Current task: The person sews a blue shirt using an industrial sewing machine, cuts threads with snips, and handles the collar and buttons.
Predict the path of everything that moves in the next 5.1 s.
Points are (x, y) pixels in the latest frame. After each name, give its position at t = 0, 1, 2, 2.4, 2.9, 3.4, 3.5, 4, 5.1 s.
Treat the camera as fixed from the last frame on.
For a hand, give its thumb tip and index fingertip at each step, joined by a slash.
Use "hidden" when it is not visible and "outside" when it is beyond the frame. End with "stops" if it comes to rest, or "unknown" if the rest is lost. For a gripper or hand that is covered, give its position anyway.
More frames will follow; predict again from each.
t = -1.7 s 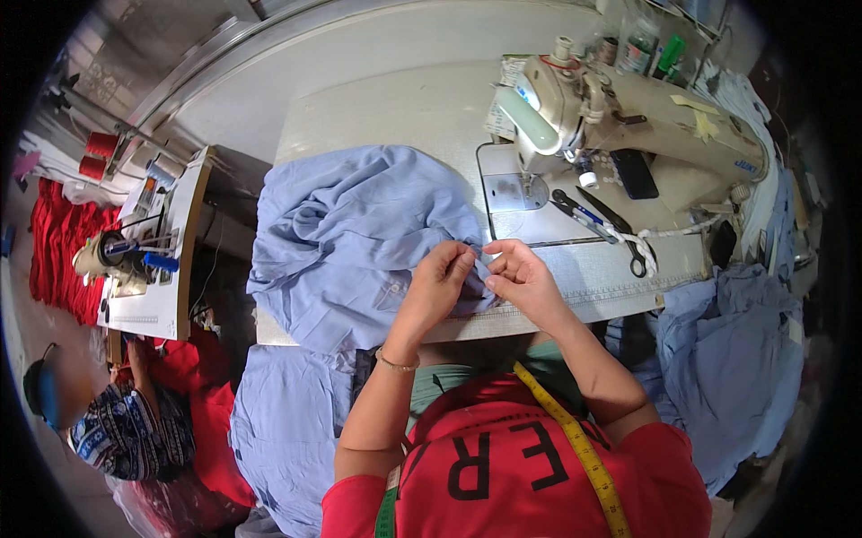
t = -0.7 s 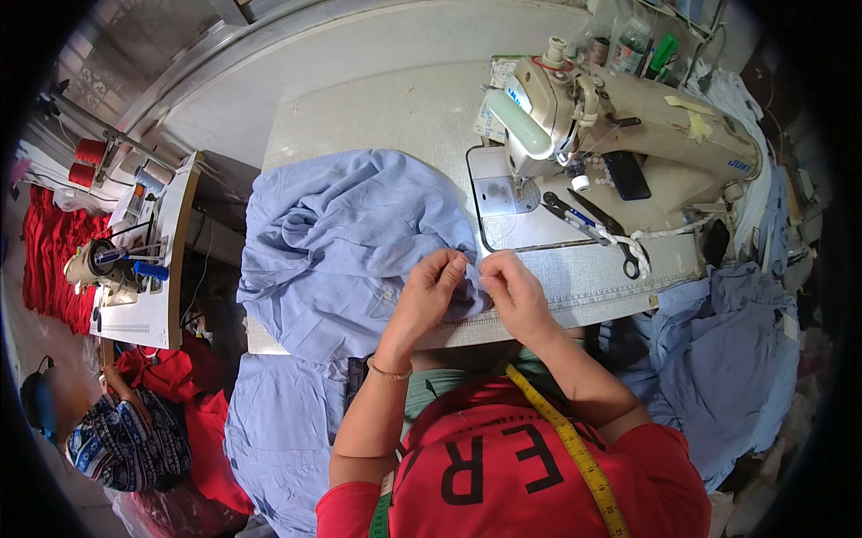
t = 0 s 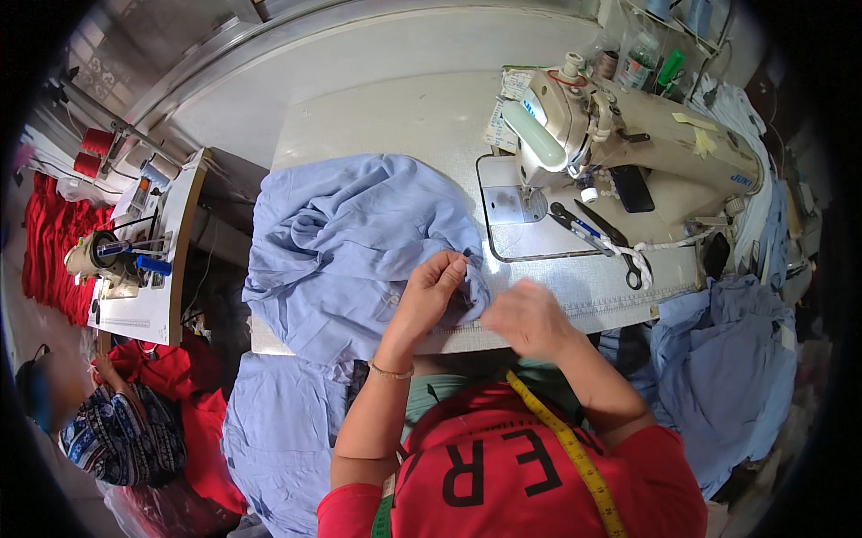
left hand: (464, 262)/(471, 268) (471, 288)/(475, 285) (472, 298)/(467, 291) (468, 298)/(465, 295) (467, 303)/(467, 307) (465, 299)/(466, 303) (468, 307)/(471, 312) (474, 309)/(469, 297) (464, 311)/(464, 308)
right hand: (485, 336)/(489, 325) (485, 287)/(482, 260) (485, 294)/(483, 270) (484, 294)/(485, 264) (481, 295)/(478, 270) (477, 286)/(473, 279) (484, 279)/(482, 272) (483, 284)/(481, 278) (482, 292)/(478, 286)

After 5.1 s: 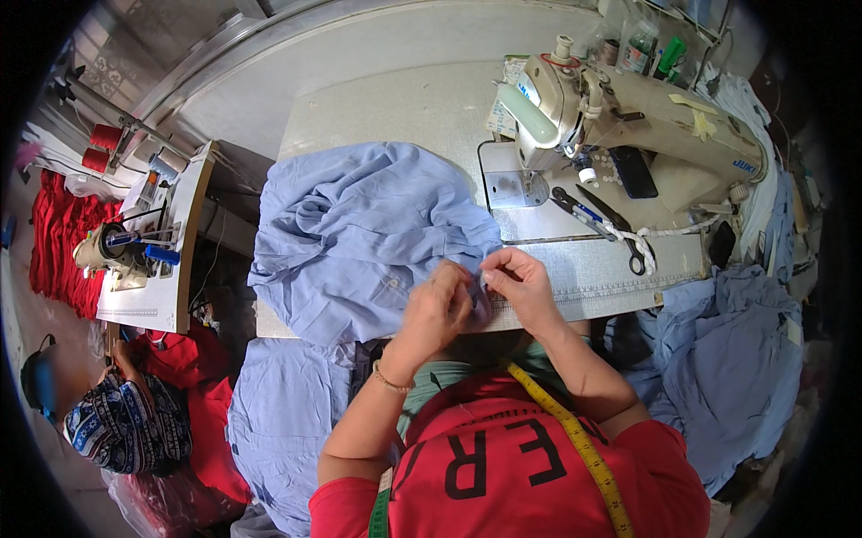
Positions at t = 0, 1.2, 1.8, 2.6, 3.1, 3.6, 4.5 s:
black and blue thread snips with white cord: (578, 207) (578, 207) (578, 207) (575, 210) (534, 284) (520, 286) (585, 236)
left hand: (466, 293)/(466, 291) (467, 294)/(466, 297) (456, 299)/(453, 290) (478, 291)/(480, 287) (480, 293)/(481, 286) (487, 295)/(488, 287) (515, 350)/(496, 337)
right hand: (484, 275)/(480, 269) (479, 281)/(474, 273) (495, 272)/(493, 259) (588, 226)/(581, 206) (536, 289)/(530, 271) (513, 297)/(524, 286) (532, 271)/(519, 250)

